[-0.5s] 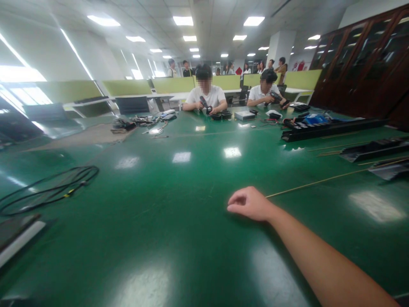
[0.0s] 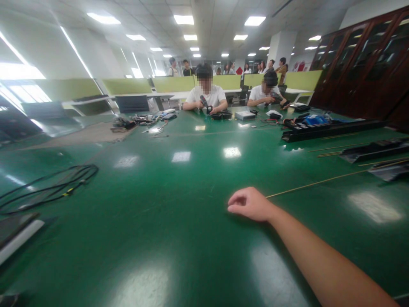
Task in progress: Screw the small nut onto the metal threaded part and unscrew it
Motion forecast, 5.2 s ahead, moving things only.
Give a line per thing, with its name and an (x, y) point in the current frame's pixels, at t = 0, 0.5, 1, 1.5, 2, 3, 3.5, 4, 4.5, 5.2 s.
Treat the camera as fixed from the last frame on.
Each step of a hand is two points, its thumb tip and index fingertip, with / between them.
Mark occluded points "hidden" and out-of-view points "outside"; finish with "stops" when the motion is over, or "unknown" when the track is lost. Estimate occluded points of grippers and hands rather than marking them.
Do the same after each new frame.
metal threaded part with silver collar: (9, 301) (141, 215) (217, 206) (214, 202) stops
small nut: hidden hidden hidden (232, 205) (229, 204) (224, 207) stops
right hand: (228, 210)/(229, 208) (228, 211)/(228, 208) (230, 214)/(225, 202) (228, 215)/(223, 200) (226, 215)/(221, 202) (226, 211)/(221, 208) (226, 211)/(222, 209) stops

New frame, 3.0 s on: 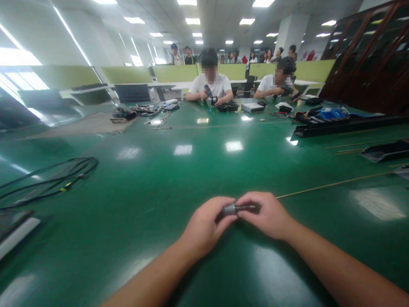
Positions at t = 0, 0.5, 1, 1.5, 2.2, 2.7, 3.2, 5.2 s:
metal threaded part with silver collar: (234, 209) (234, 209) (234, 209) (234, 210) (233, 208) (229, 207) (228, 205) (169, 200)
left hand: (233, 217)/(235, 202) (234, 217)/(234, 203) (233, 218)/(234, 203) (234, 218)/(235, 204) (232, 216)/(233, 203) (229, 214)/(231, 201) (228, 213)/(229, 199) (180, 209)/(174, 197)
right hand: (240, 213)/(235, 209) (240, 213)/(235, 211) (240, 213)/(237, 212) (240, 215)/(238, 214) (241, 213)/(239, 211) (241, 211)/(239, 209) (243, 208)/(240, 206) (245, 195)/(244, 198)

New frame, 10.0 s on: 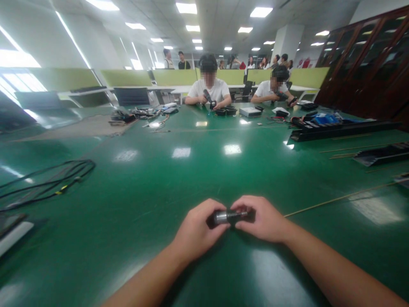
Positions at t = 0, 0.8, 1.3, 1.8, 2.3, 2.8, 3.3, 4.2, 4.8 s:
small nut: hidden (231, 217) (231, 218) (231, 218) (231, 219) (232, 219) (233, 218) (236, 212) (237, 211)
right hand: (239, 225)/(232, 213) (232, 222)/(231, 223) (234, 222)/(230, 220) (235, 222)/(232, 221) (235, 224)/(233, 222) (236, 224)/(235, 222) (235, 223)/(236, 220) (238, 216)/(239, 215) (239, 216)/(239, 214)

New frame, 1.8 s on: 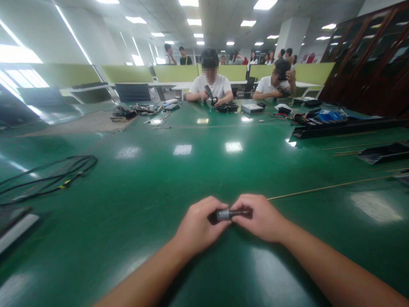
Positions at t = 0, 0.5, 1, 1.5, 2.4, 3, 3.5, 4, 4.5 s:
metal threaded part with silver collar: (228, 215) (228, 215) (228, 215) (228, 214) (223, 209) (222, 209) (221, 209) (221, 208) (218, 204)
small nut: (232, 214) (232, 214) (233, 214) (233, 214) (237, 208) (238, 207) (239, 206) stops
left hand: (229, 220)/(229, 212) (228, 220)/(230, 213) (228, 220)/(230, 213) (227, 219)/(228, 211) (222, 214)/(224, 207) (221, 214)/(222, 206) (221, 215)/(222, 206) (220, 213)/(222, 206) (219, 209)/(216, 200)
right hand: (236, 218)/(232, 217) (236, 220)/(234, 217) (237, 220)/(236, 217) (236, 219)/(237, 216) (239, 212)/(240, 211) (240, 212)/(240, 210) stops

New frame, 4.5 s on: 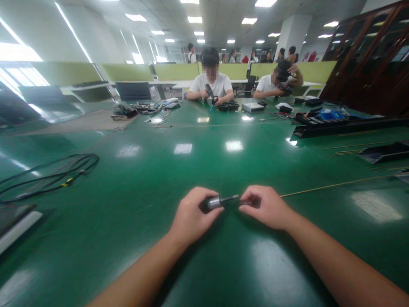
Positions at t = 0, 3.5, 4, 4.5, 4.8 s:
metal threaded part with silver collar: (219, 202) hidden hidden hidden (222, 192)

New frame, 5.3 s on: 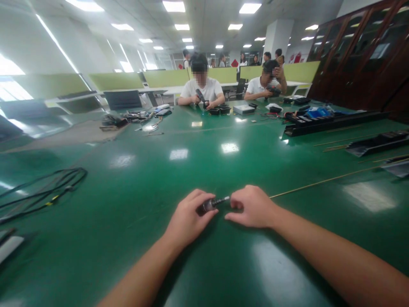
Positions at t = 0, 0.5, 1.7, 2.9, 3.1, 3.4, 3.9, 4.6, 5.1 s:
metal threaded part with silver collar: (212, 204) (219, 211) (221, 213) (220, 213) (221, 213) (220, 213) (221, 213) (218, 210) (217, 208)
left hand: (215, 209)/(217, 199) (218, 216)/(218, 209) (222, 221)/(221, 212) (222, 219)/(221, 209) (221, 219)/(221, 210) (221, 218)/(221, 210) (221, 218)/(221, 210) (219, 215)/(218, 207) (218, 214)/(217, 205)
right hand: (226, 219)/(234, 210) (230, 215)/(225, 205) (230, 218)/(224, 213) (230, 216)/(226, 214) (230, 216)/(227, 215) (230, 216)/(227, 214) (229, 216)/(228, 213) (230, 212)/(228, 210) (231, 210)/(230, 208)

